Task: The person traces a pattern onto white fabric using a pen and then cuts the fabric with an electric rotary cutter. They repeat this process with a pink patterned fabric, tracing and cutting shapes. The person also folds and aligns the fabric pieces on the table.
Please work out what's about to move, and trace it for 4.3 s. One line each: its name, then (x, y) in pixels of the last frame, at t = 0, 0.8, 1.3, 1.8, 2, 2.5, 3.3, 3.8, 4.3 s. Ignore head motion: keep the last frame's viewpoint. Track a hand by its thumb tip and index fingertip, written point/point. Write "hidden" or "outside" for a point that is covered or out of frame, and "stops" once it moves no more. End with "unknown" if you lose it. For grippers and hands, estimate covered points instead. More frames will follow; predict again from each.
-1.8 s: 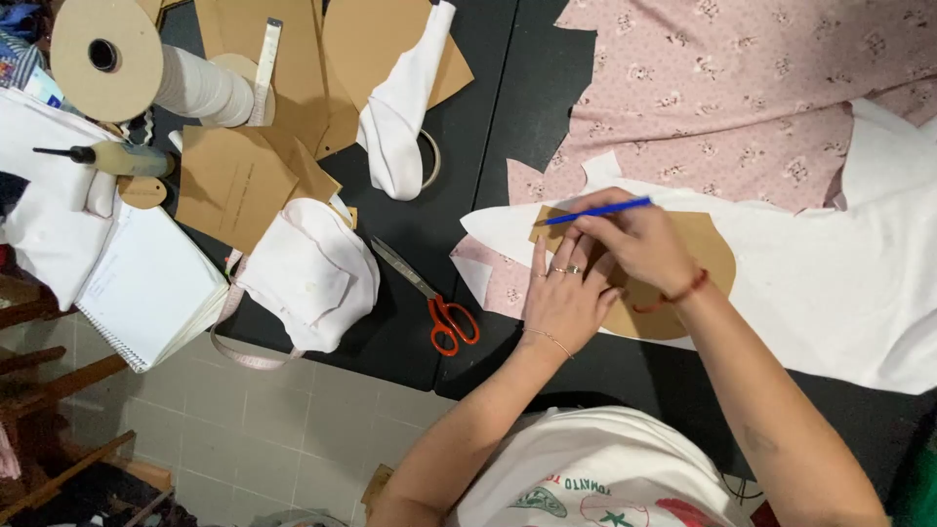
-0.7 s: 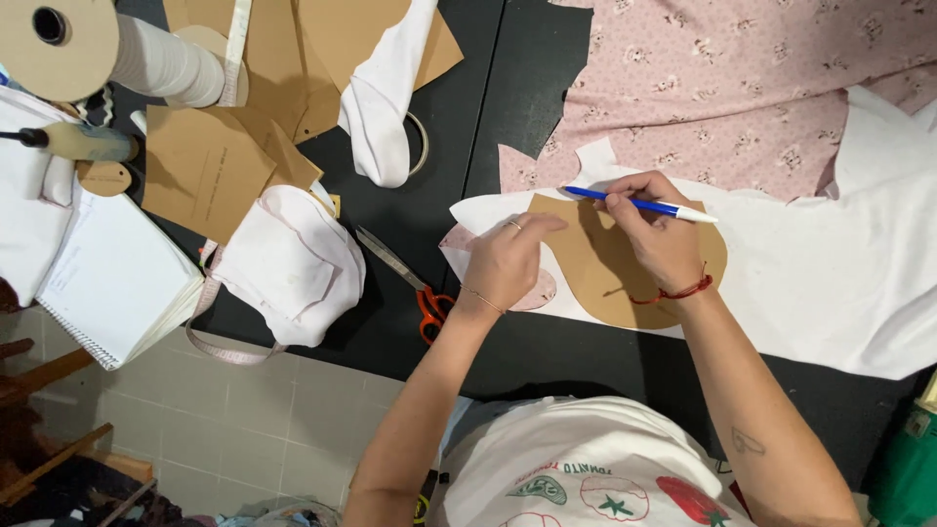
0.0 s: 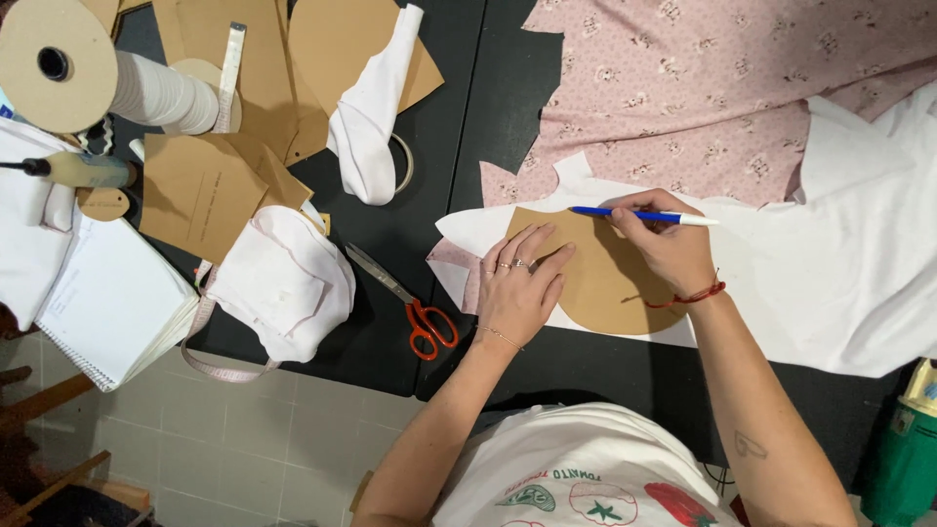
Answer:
blue and white pen: (643, 215) (761, 242) (769, 290) (677, 398) (668, 378) (582, 277) (801, 401) (789, 392) (789, 392)
bulb-shaped cardboard template: (608, 271) (608, 271) (608, 271) (608, 271) (608, 271) (608, 271) (608, 271) (630, 271) (506, 79)
green electric rotary cutter: (908, 446) (908, 446) (908, 446) (908, 446) (908, 446) (908, 446) (908, 446) outside (786, 465)
left hand: (562, 273)/(573, 246) (603, 266)/(614, 248) (672, 307)/(692, 261) (654, 313)/(684, 265) (604, 277)/(618, 285) (513, 232)/(528, 234) (536, 251)/(521, 209) (552, 249)/(534, 220) (414, 171)/(408, 185)
right hand: (614, 212)/(615, 202) (736, 227)/(737, 224) (739, 273)/(745, 266) (660, 380)/(666, 377) (635, 361)/(636, 355) (562, 275)/(556, 264) (772, 390)/(792, 416) (886, 428)/outside (757, 461)/(761, 445)

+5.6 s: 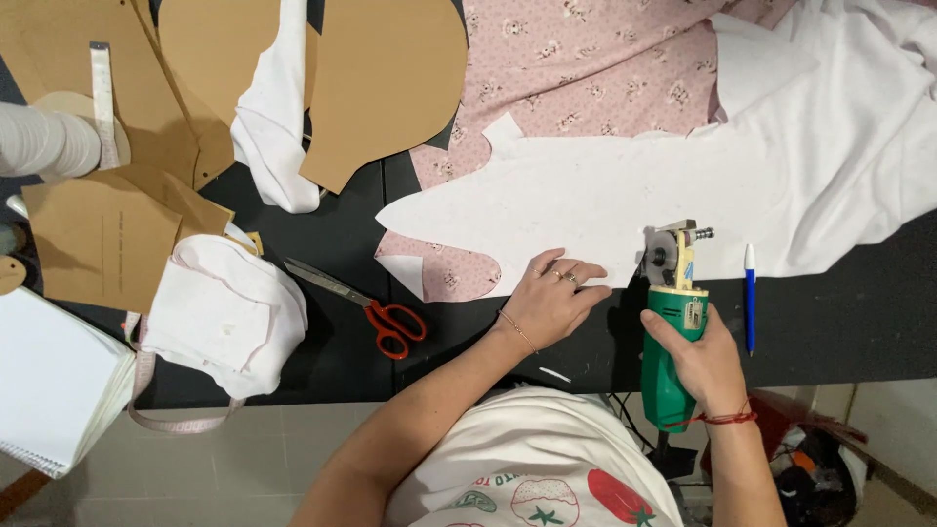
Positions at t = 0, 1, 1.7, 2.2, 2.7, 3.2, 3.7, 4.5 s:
green electric rotary cutter: (674, 325) (696, 223) (697, 143) (634, 139) (576, 143) (563, 133) (538, 151) (565, 201)
left hand: (596, 295)/(603, 291) (589, 290)/(597, 293) (589, 286)/(585, 287) (587, 286)/(587, 279) (505, 246)/(499, 220) (503, 246)/(497, 222) (504, 249)/(497, 223) (504, 256)/(489, 214)
right hand: (628, 315)/(669, 319) (671, 236)/(693, 206) (707, 187)/(687, 133) (652, 181)/(631, 138) (588, 188)/(574, 141) (590, 168)/(534, 116) (561, 190)/(521, 139) (570, 243)/(553, 176)

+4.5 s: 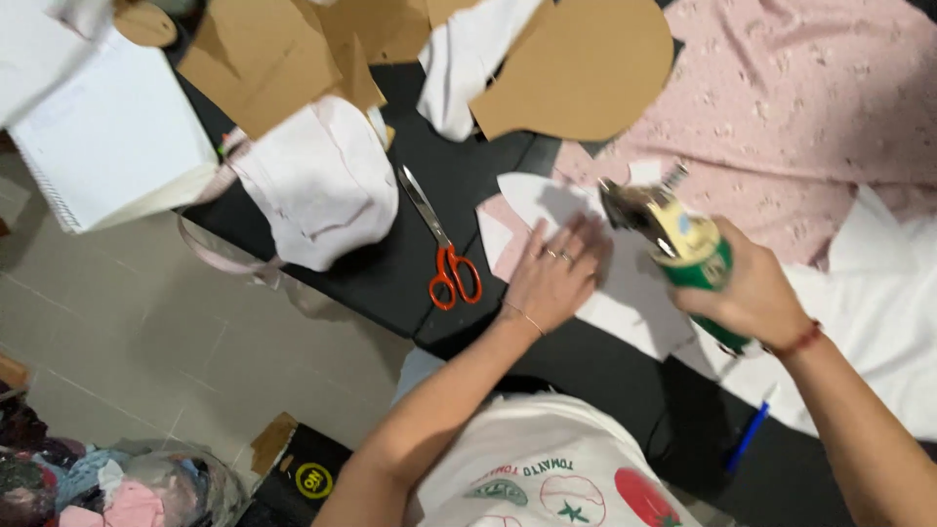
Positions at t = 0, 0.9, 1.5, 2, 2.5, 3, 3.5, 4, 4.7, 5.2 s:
green electric rotary cutter: (691, 261) (741, 393) (691, 372) (651, 366) (630, 342) (632, 295) (620, 269) (539, 295) (558, 271) (613, 476)
bulb-shaped white fabric piece: (622, 271) (622, 271) (622, 271) (622, 271) (622, 271) (622, 271) (622, 271) (622, 271) (622, 271) (648, 282)
white and pink fabric scrap: hidden (526, 238) (526, 238) (526, 238) (526, 238) (526, 238) (525, 226) (520, 205) (515, 192) (486, 188)
left hand: (596, 277)/(609, 235) (543, 323)/(558, 316) (541, 325)/(559, 316) (545, 329)/(561, 314) (544, 324)/(556, 314) (545, 324)/(557, 314) (538, 296)/(546, 282) (513, 240)/(545, 191) (488, 218)/(528, 182) (553, 309)/(592, 295)
right hand: (675, 297)/(689, 235) (740, 435)/(738, 383) (689, 411)/(686, 359) (626, 399)/(653, 352) (595, 363)/(631, 335) (596, 326)/(630, 287) (590, 299)/(627, 253) (508, 268)/(561, 296) (524, 239)/(568, 265) (591, 472)/(610, 466)

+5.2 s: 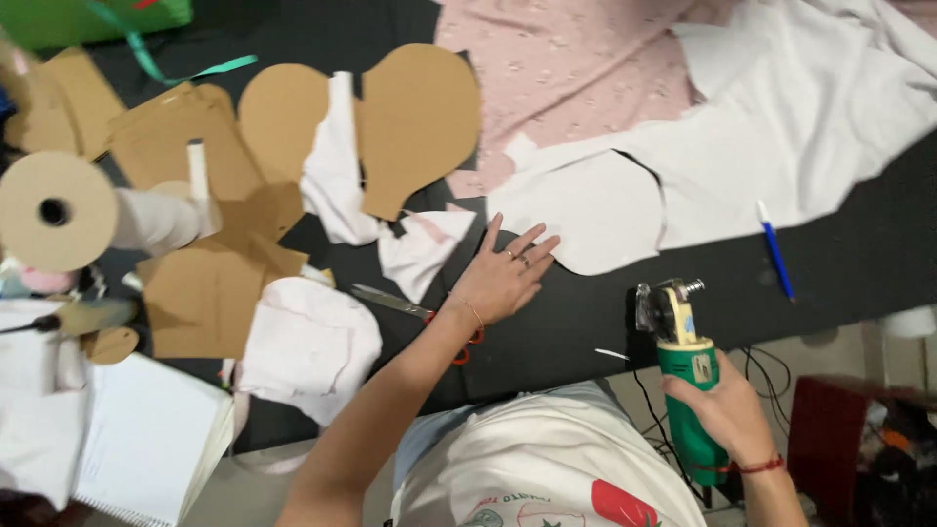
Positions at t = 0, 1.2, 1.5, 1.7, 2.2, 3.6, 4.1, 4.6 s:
green electric rotary cutter: (688, 373) (677, 366) (672, 353) (674, 343) (682, 325) (781, 272) hidden hidden
bulb-shaped white fabric piece: (586, 212) (586, 260) stops
left hand: (538, 289)/(555, 255) (611, 302)/(609, 302) (610, 307)/(607, 305) (610, 308)/(607, 306) (611, 306)/(606, 306) (604, 320)/(614, 304) (509, 281)/(505, 276) (362, 221)/(339, 220)
right hand: (667, 384)/(682, 367) (638, 353)/(674, 363) (634, 341)/(672, 347) (635, 329)/(674, 337) (645, 317)/(679, 326) (748, 285)/(791, 259) unknown

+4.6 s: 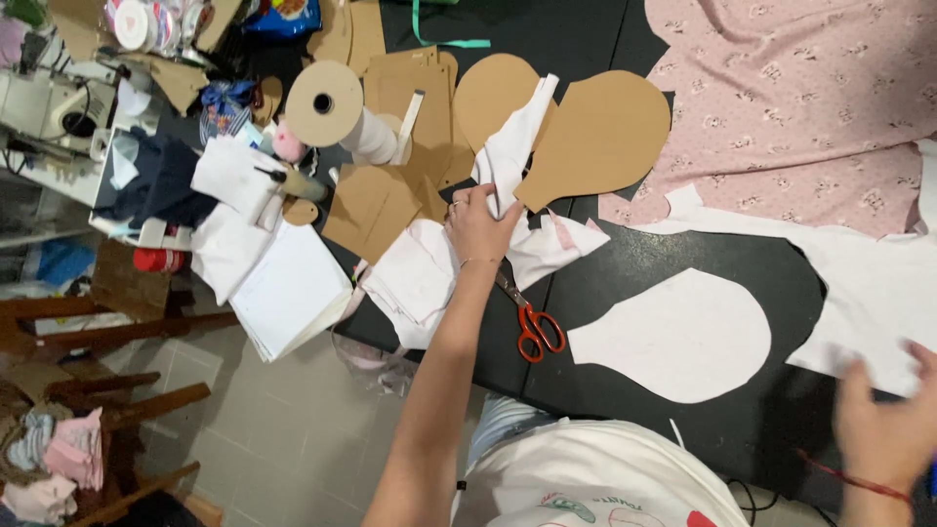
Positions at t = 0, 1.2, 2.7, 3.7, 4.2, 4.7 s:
bulb-shaped cardboard template: (600, 136) (600, 136) (600, 136) (600, 136) (600, 136) (681, 172)
bulb-shaped white fabric piece: (511, 152) (692, 361) (682, 330) (628, 345) (679, 331) (671, 349)
left hand: (509, 201)/(491, 192) (616, 303)/(652, 307) (574, 314)/(586, 327) (577, 362)/(581, 272) (603, 335)/(609, 323) (605, 255)/(634, 256)

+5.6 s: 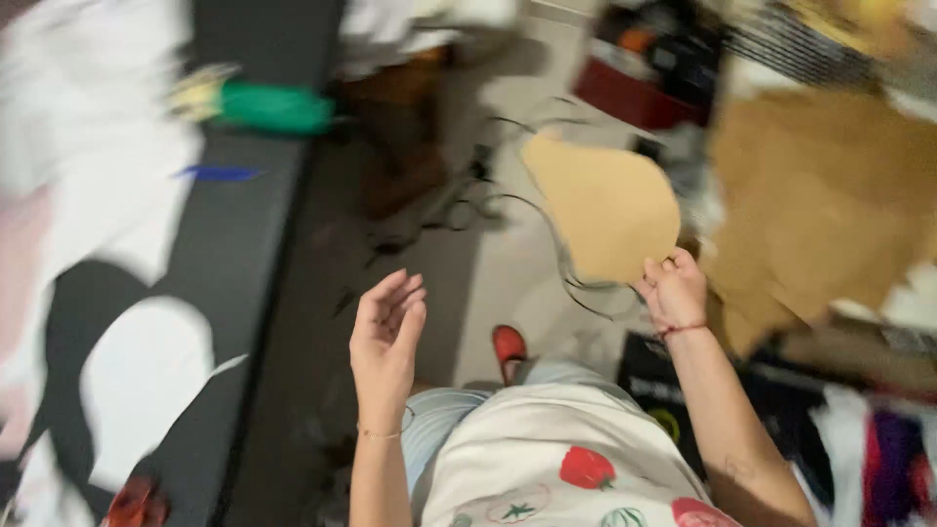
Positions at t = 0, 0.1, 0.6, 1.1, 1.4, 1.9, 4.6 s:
bulb-shaped cardboard template: (608, 209) (706, 224) (788, 247) hidden hidden hidden hidden
left hand: (417, 310)/(402, 278) (491, 306)/(477, 270) (542, 338)/(540, 309) outside outside outside outside
right hand: (647, 268)/(658, 257) (708, 289)/(725, 282) (740, 270)/(748, 266) (254, 496)/(248, 491) outside outside unknown

